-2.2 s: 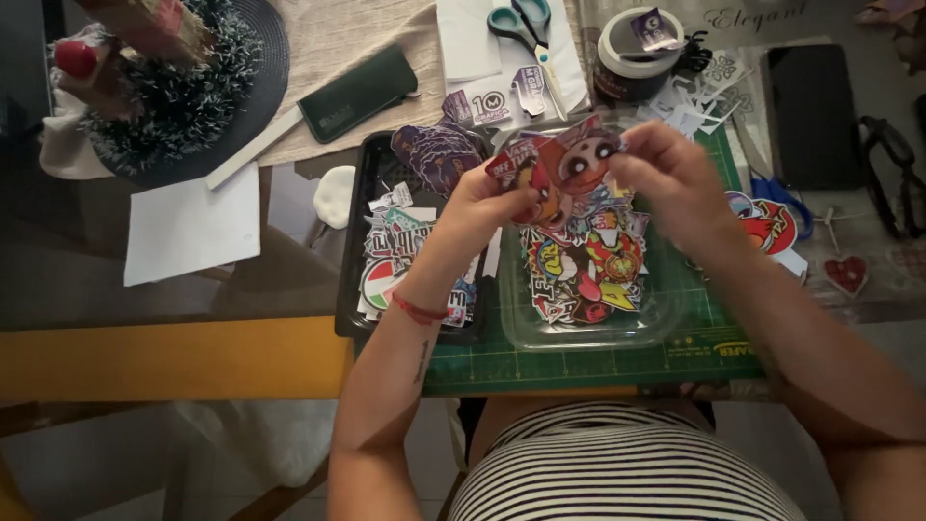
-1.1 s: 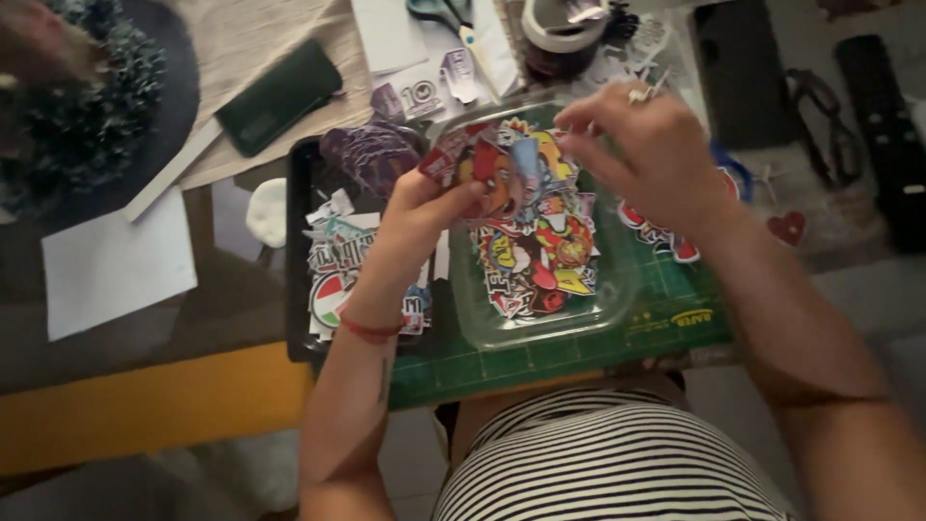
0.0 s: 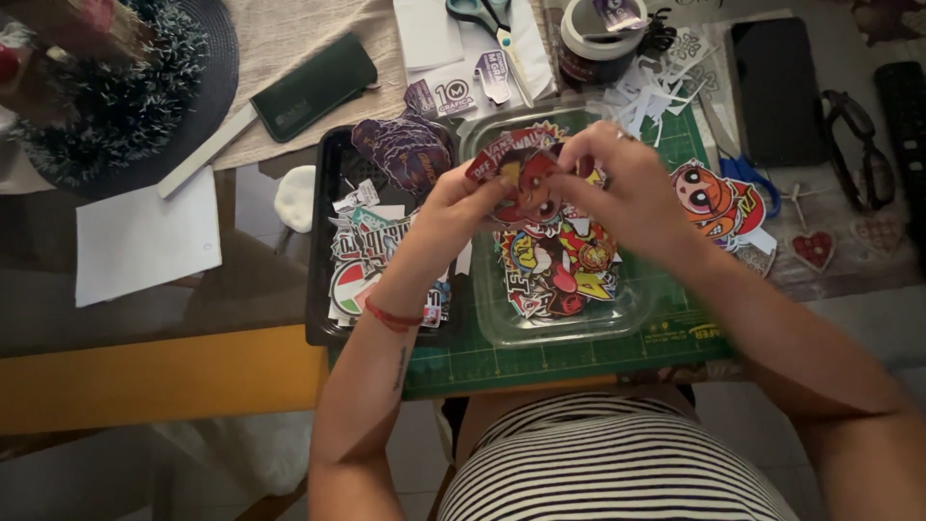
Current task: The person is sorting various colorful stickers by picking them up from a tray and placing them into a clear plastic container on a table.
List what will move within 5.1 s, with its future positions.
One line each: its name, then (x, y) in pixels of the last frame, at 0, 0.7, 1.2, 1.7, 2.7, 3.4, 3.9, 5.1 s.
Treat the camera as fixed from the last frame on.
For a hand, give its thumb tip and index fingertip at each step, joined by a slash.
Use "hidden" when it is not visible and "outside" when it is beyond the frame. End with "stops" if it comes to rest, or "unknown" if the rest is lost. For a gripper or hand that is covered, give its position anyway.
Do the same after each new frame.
orange cartoon character sticker: (532, 190) (712, 201) stops
black and yellow sticker: hidden (528, 171) (538, 166) (571, 150) hidden hidden hidden hidden
red Vans sticker: (511, 149) (504, 153) (500, 171) (506, 153) (550, 161) (555, 165) hidden hidden
Powerpuff Girl sticker with red bow: hidden (536, 207) (544, 206) (526, 190) (530, 195) (554, 203) stops
white sticker with pink flower: hidden hidden hidden hidden (509, 155) (489, 143) (546, 162) (557, 154)
green and black sticker: hidden hidden hidden hidden hidden (495, 182) (519, 237) (519, 237)
blue and purple cartoon sticker: hidden hidden hidden hidden hidden hidden (518, 155) (700, 179)
left hand: (516, 177)/(526, 173) (517, 182)/(532, 175) (522, 194)/(529, 172) (508, 181)/(513, 153) (513, 179)/(522, 157) (493, 169)/(496, 140) (518, 195)/(535, 173) (418, 139)/(425, 111)
right hand: (549, 187)/(564, 169) (670, 118)/(676, 107) (577, 167)/(585, 160) (589, 144)/(602, 128) (568, 175)/(572, 170) (574, 178)/(573, 150) (565, 183)/(584, 181) (727, 137)/(696, 127)

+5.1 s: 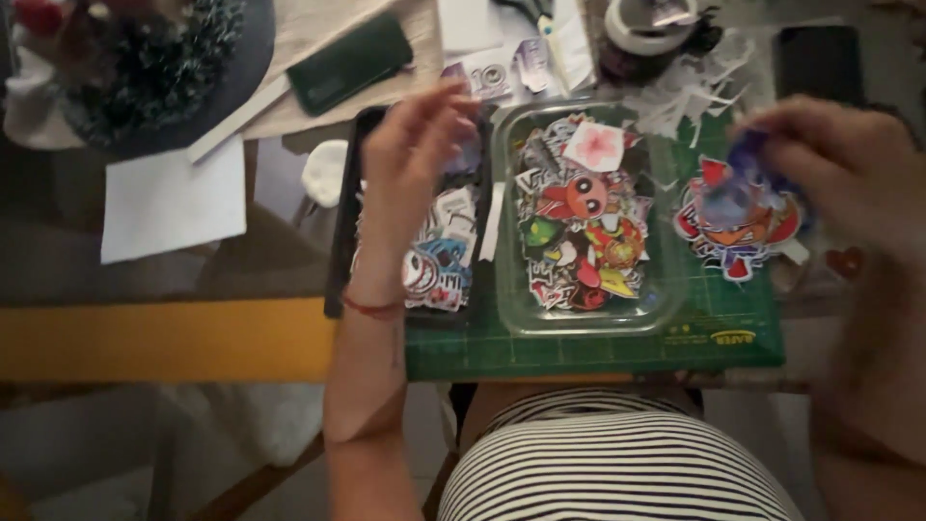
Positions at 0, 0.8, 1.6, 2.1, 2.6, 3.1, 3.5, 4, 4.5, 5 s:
blue and purple cartoon sticker: (735, 184) hidden hidden (709, 239) stops
blue and white Renthal sticker: hidden hidden hidden hidden hidden hidden hidden hidden (392, 214) (490, 164)
Marlboro lettering sticker: (393, 223) (393, 223) (393, 223) (393, 223) (393, 223) (393, 223) (393, 223) (399, 228) (372, 194) (430, 144)
left hand: (456, 118)/(466, 90) (449, 214)/(451, 187) (478, 217)/(452, 236) (549, 219)/(551, 227) (557, 269)/(536, 265) (370, 215)/(414, 191) (386, 225)/(397, 194) (402, 231)/(375, 234) (370, 193)/(360, 204) (445, 152)/(439, 156)
right hand: (767, 142)/(735, 130) (591, 196)/(580, 176) (595, 187)/(582, 173) (656, 122)/(649, 124) (645, 129)/(641, 130) (634, 138)/(626, 134) (623, 149)/(620, 147) (625, 152)/(621, 149) (615, 159)/(613, 152) (613, 163)/(608, 152)

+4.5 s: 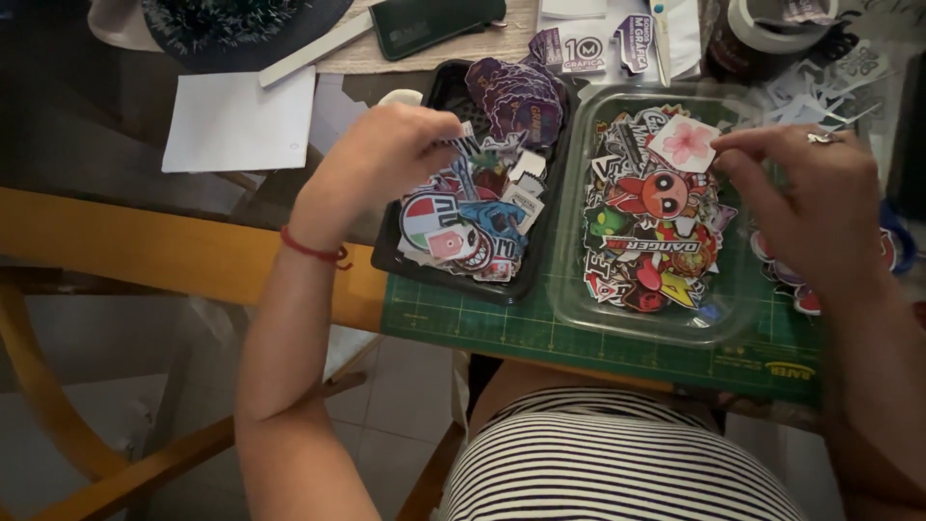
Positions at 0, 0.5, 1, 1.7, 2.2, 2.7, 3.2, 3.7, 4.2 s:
blue and white Renthal sticker: (463, 174) (585, 138) (646, 165) (649, 264) stops
Marlboro lettering sticker: (462, 146) (552, 100) (656, 113) (671, 137) (661, 132) (657, 142) (641, 199) stops
red figure sticker: hidden hidden (642, 134) (668, 158) (658, 152) (701, 163) (686, 204) (755, 220) (817, 235)
Dunlop lettering sticker: hidden hidden hidden hidden hidden (752, 104) (724, 129) (699, 151) (676, 171)
teal lettering sticker: hidden hidden hidden (696, 109) (689, 112) (684, 123) (642, 164) (608, 200) (608, 200)
left hand: (449, 147)/(437, 157) (544, 116)/(536, 120) (653, 129)/(652, 126) (661, 138)/(687, 115) (649, 122)/(673, 111) (648, 137)/(668, 129) (630, 180)/(666, 116) (571, 158)/(611, 125) (430, 211)/(437, 186)
right hand: (720, 157)/(718, 149) (719, 161)/(713, 148) (685, 198)/(693, 188) (699, 181)/(695, 174) (704, 172)/(714, 163) (729, 157)/(723, 163) (710, 199)/(706, 193) (836, 169)/(808, 170) (830, 162)/(845, 156)

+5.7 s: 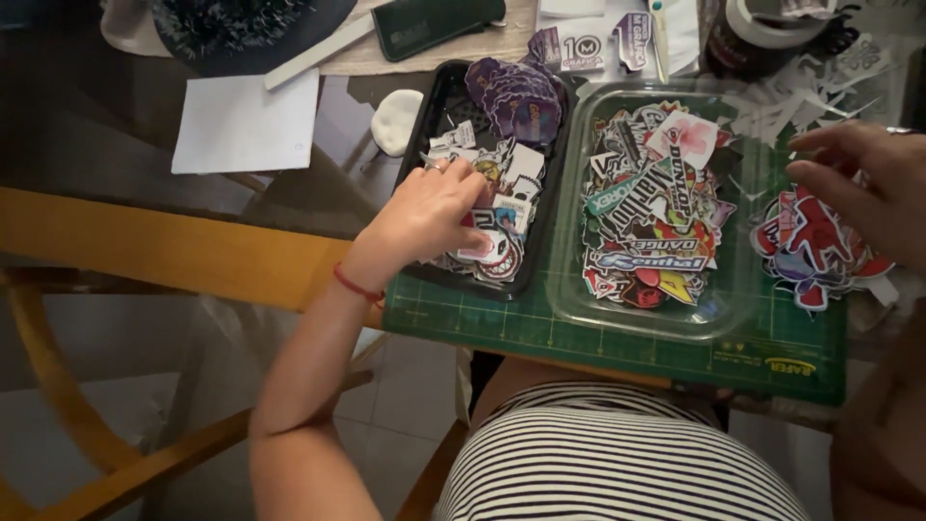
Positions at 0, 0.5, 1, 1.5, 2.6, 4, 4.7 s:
round shark mouth sticker: (496, 256) (496, 256) (497, 254) (512, 165) (741, 143) (690, 213) (690, 213)
AGV tricolor shield sticker: (479, 224) (469, 235) (475, 235) (483, 174) (644, 138) (671, 162) (683, 154)
blue and black lettering sticker: hidden hidden hidden hidden (664, 98) (694, 130) (731, 143)
blue screaming hand sticker: (503, 219) (501, 219) (499, 220) (507, 139) (644, 89) (688, 106) (702, 111)
small pink card sticker: (477, 247) (475, 245) (477, 247) hidden (666, 117) (700, 139) (675, 150)
left hand: (487, 245)/(474, 209) (480, 245)/(479, 216) (484, 245)/(501, 204) (491, 166)/(496, 154) (635, 122)/(648, 96) (656, 148)/(680, 113) (657, 151)/(673, 128)
right hand: (794, 167)/(796, 143) (790, 166)/(795, 141) (788, 167)/(790, 143) (781, 166)/(783, 143) (774, 149)/(763, 155) (707, 161)/(732, 103) (728, 144)/(743, 140)

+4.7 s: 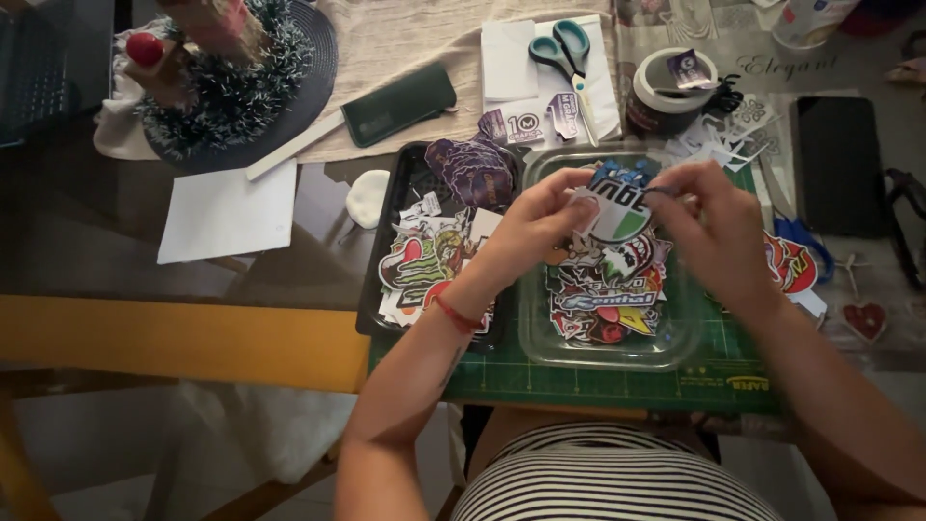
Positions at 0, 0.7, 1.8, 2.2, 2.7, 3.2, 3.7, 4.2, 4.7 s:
AGV tricolor shield sticker: (615, 207) (576, 168) (632, 210) (659, 259) (634, 304) stops
blue and black lettering sticker: (651, 194) (637, 219) hidden hidden hidden hidden hidden hidden hidden
blue screaming hand sticker: (624, 171) (570, 130) (639, 171) (611, 220) stops
small pink card sticker: (582, 211) (544, 182) (565, 197) (556, 190) (578, 199) (574, 197) (568, 192) (569, 194) (573, 209)
Minnie Mouse sticker: hidden (545, 226) (569, 222) (567, 216) (594, 221) (621, 224) (621, 223) (615, 260) (608, 271)
left hand: (592, 206)/(603, 186) (547, 171)/(552, 146) (574, 196)/(585, 179) (562, 184)/(576, 155) (589, 194)/(595, 169) (577, 198)/(589, 184) (568, 189)/(584, 177) (570, 189)/(586, 178) (573, 204)/(585, 189)
right hand: (650, 195)/(661, 191) (660, 197)/(657, 181) (671, 196)/(674, 192) (665, 223)/(649, 220) (611, 244)/(611, 239) (651, 227)/(640, 215) (656, 232)/(647, 198) (637, 238)/(628, 233) (634, 236)/(632, 223)

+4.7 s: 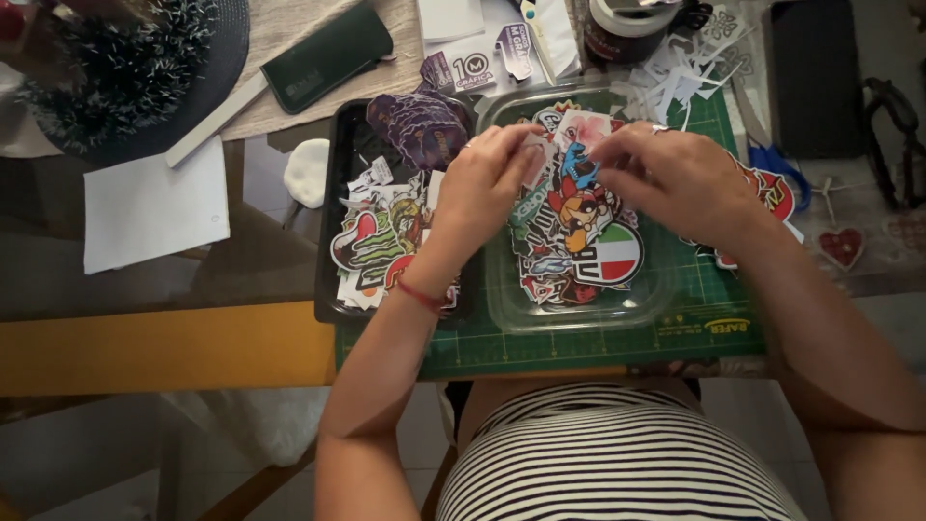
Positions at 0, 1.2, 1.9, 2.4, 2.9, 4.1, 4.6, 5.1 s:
small pink card sticker: (534, 156) (538, 178) (538, 178) (538, 178) (538, 178) (538, 178) (538, 178) hidden
bunch of skull, warning and Santa Cruz stickers: hidden (426, 269) (426, 269) (426, 269) (439, 260) (449, 269) (432, 179) (553, 116)
left hand: (532, 151)/(543, 132) (352, 260)/(351, 211) (392, 214)/(402, 178) (431, 229)/(428, 214) (436, 281)/(418, 250) (427, 298)/(427, 257) (440, 209)/(404, 195) (574, 154)/(553, 117)
right hand: (601, 180)/(598, 166) (586, 197)/(582, 181) (587, 196)/(583, 182) (587, 194)/(585, 182) (587, 194)/(587, 181) (586, 194)/(584, 183) (588, 190)/(586, 175) (585, 168)/(589, 122)

